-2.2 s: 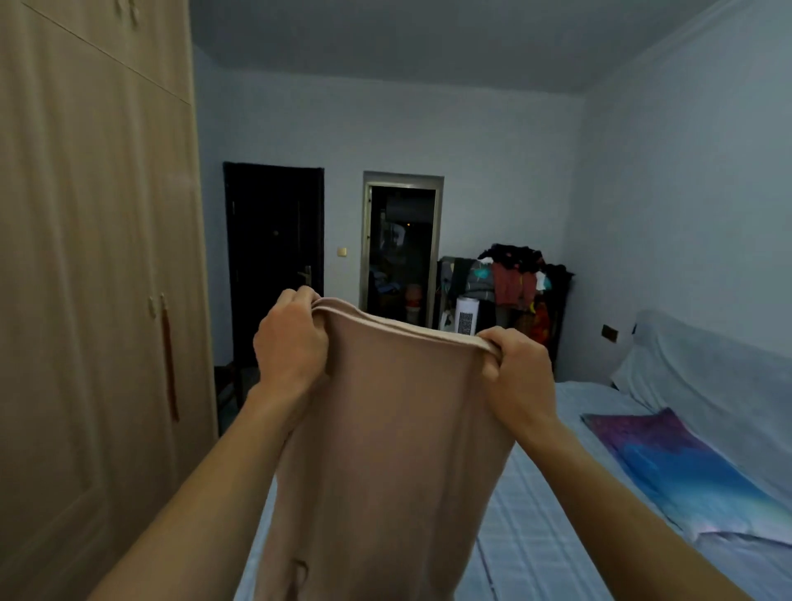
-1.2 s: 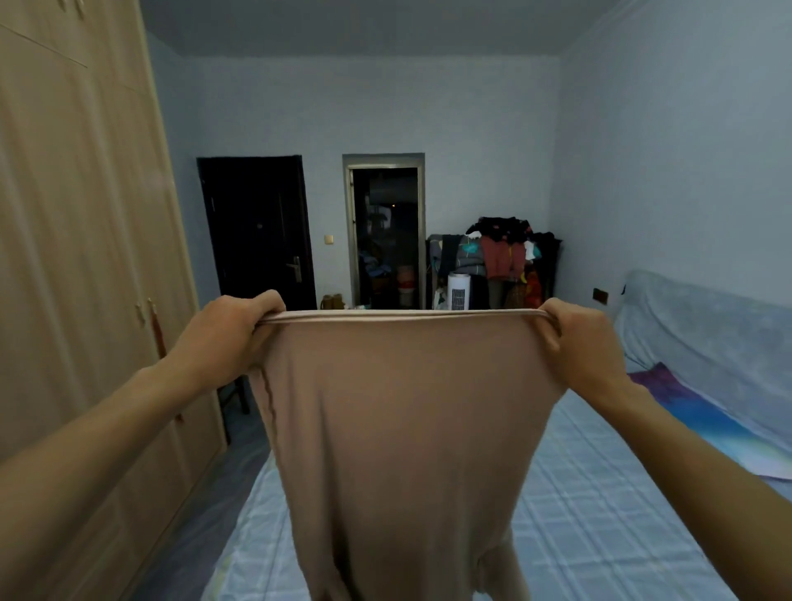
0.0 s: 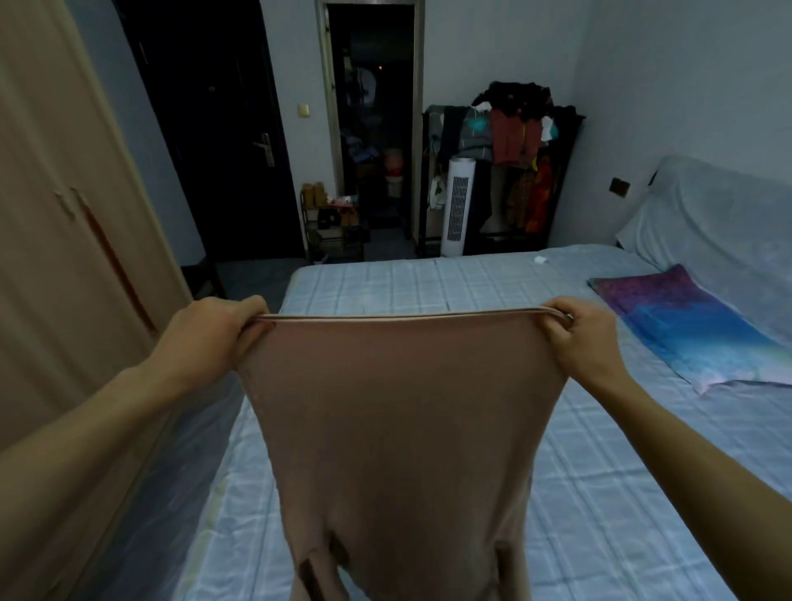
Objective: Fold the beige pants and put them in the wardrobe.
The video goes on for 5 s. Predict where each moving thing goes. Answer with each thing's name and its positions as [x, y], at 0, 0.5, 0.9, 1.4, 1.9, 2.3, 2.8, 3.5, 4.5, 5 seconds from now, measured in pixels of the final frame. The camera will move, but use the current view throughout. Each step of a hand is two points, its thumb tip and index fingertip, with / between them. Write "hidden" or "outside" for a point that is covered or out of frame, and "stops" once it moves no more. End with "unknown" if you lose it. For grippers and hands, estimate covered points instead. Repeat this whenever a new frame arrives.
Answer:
beige garment: [406, 459] [397, 335] [389, 363] [375, 398] [366, 398] [364, 422] [381, 401] [371, 379] [427, 405] [438, 374]
left hand: [265, 321]/[259, 327] [290, 228]/[289, 235] [262, 243]/[255, 262] [299, 261]/[301, 269] [329, 290]/[349, 282] [305, 303]/[306, 293] [287, 346]/[273, 290] [263, 228]/[260, 171] [682, 25]/[721, 1] [439, 180]/[443, 184]
right hand: [545, 315]/[538, 320] [521, 217]/[516, 226] [503, 231]/[500, 235] [417, 263]/[423, 272] [326, 277]/[321, 288] [333, 303]/[324, 313] [366, 271]/[343, 269] [444, 234]/[431, 228] outside [600, 190]/[597, 191]

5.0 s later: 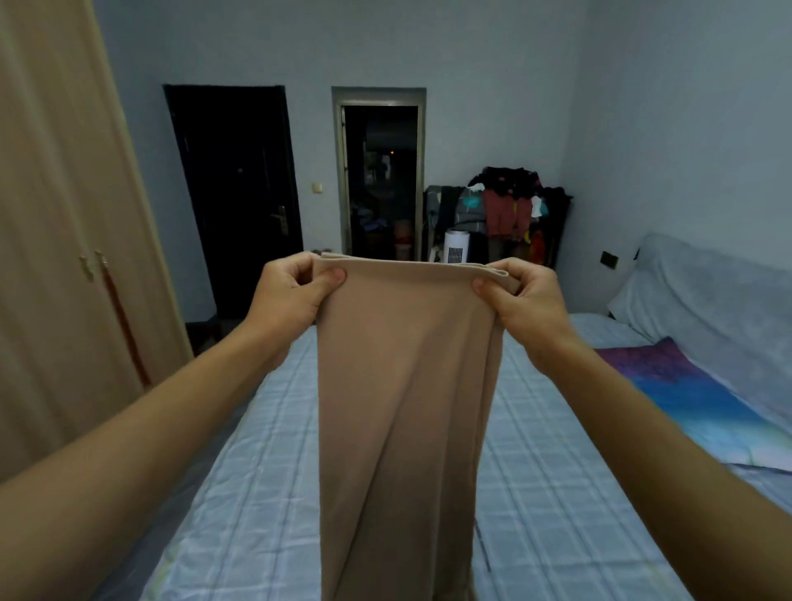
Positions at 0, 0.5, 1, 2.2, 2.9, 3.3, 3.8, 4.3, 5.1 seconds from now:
beige garment: [402, 440] [391, 275] [378, 500] outside outside outside outside outside outside
left hand: [338, 268]/[344, 270] [321, 171]/[323, 172] [298, 510]/[310, 505] outside [298, 549]/[303, 550] [337, 536]/[337, 521] [337, 546]/[338, 534] [341, 547]/[339, 531] [322, 529]/[327, 513]
right hand: [476, 278]/[473, 279] [431, 174]/[431, 174] [427, 486]/[420, 479] outside [374, 523]/[372, 521] [352, 537]/[354, 511] [364, 539]/[360, 533] [365, 547]/[368, 522] [438, 529]/[445, 524]

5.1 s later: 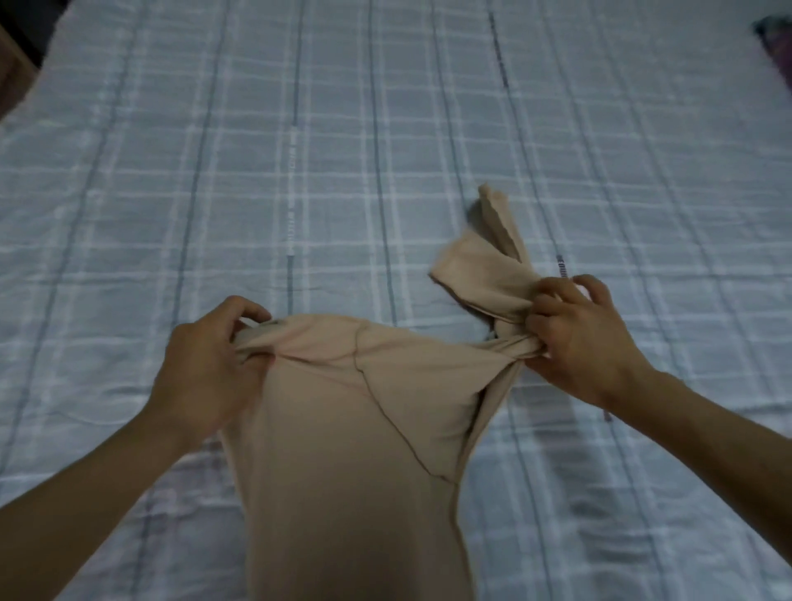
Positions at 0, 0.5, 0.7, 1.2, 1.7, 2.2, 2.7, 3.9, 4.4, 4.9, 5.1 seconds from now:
beige garment: [359, 477] [339, 481] [325, 475] [333, 482] [342, 497] [361, 497] [336, 486] [372, 468] [338, 457] [318, 461] [317, 460]
left hand: [264, 358]/[270, 326] [355, 382]/[353, 291] [413, 330]/[401, 278] [465, 314]/[457, 299] [514, 376]/[508, 348] [599, 309]/[572, 271] [496, 217]/[488, 243] [584, 226]/[569, 230] [629, 185]/[618, 199] [519, 140]/[518, 136] [508, 156]/[511, 141]
right hand: [532, 359]/[545, 350] [578, 311]/[589, 290] [528, 306]/[573, 271] [691, 225]/[684, 242] [589, 328]/[604, 318] [568, 256]/[574, 224] [569, 282]/[605, 283] outside/[791, 170] [637, 218]/[628, 186] [550, 295]/[544, 285] [613, 270]/[604, 256]

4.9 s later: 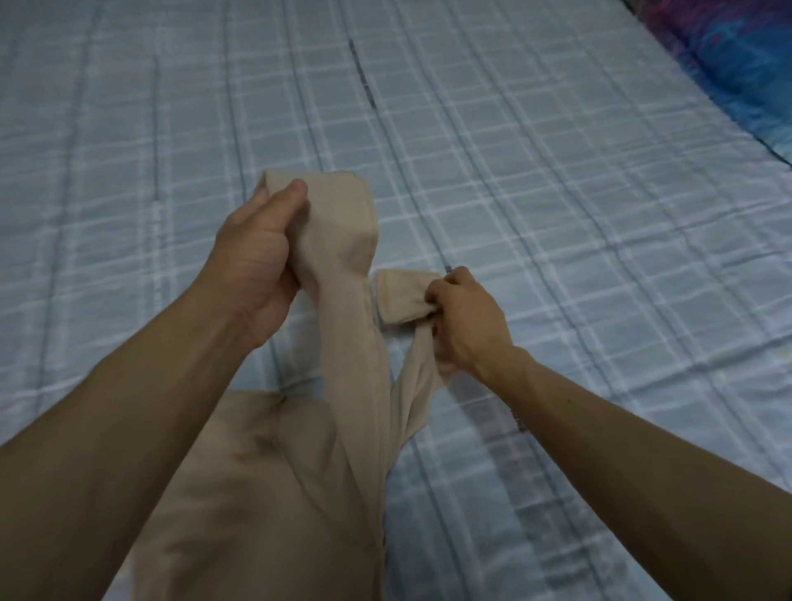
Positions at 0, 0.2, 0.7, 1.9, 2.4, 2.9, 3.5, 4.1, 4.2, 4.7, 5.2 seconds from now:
beige garment: [272, 533] [268, 535] [281, 551] outside outside [371, 587] [291, 574] outside outside outside outside
left hand: [302, 187]/[315, 178] [303, 203]/[312, 184] [351, 227]/[371, 218] [558, 250]/[587, 246] [791, 336]/outside [676, 317]/[680, 301] [477, 345]/[481, 340] [344, 576]/[339, 482] [351, 597]/[342, 475] outside/[218, 586] outside
right hand: [438, 312]/[431, 303] [483, 277]/[466, 266] [574, 295]/[573, 338] [646, 409]/[654, 420] outside/[680, 331] [791, 384]/outside [663, 442]/[688, 439] [611, 412]/[601, 402] [647, 448]/[643, 436] unknown

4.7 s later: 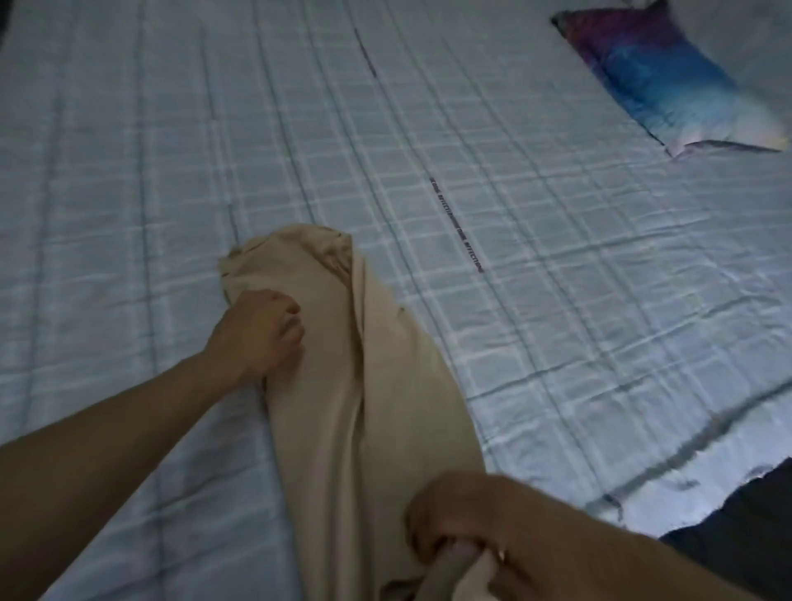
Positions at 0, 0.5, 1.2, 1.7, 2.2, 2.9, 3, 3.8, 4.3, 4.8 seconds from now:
beige garment: [358, 395] [360, 453] [336, 367] [342, 364] outside [403, 578] [397, 561] [360, 439] [371, 479] [361, 467]
left hand: [301, 324]/[294, 322] [280, 359]/[266, 361] [254, 278]/[210, 247] [247, 265]/[236, 257] [339, 556]/[335, 521] [326, 486]/[314, 444] [333, 477]/[313, 415] [296, 409]/[296, 378] [325, 453]/[321, 433] [347, 472]/[323, 418]

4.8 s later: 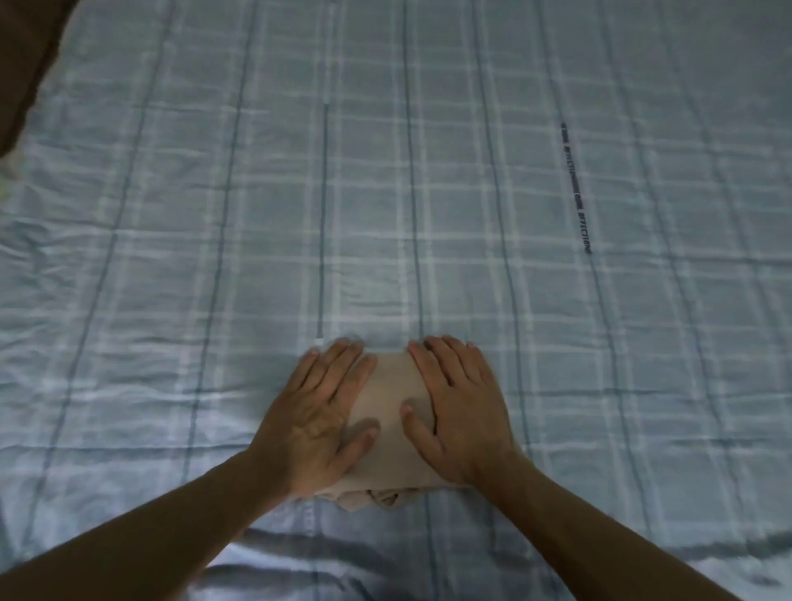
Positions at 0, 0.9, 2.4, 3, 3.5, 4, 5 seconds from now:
beige garment: [390, 421] [357, 456] hidden hidden hidden hidden hidden
left hand: [375, 422]/[365, 359] [273, 458]/[259, 410] unknown
right hand: [405, 405]/[417, 349] [415, 456]/[411, 394] unknown

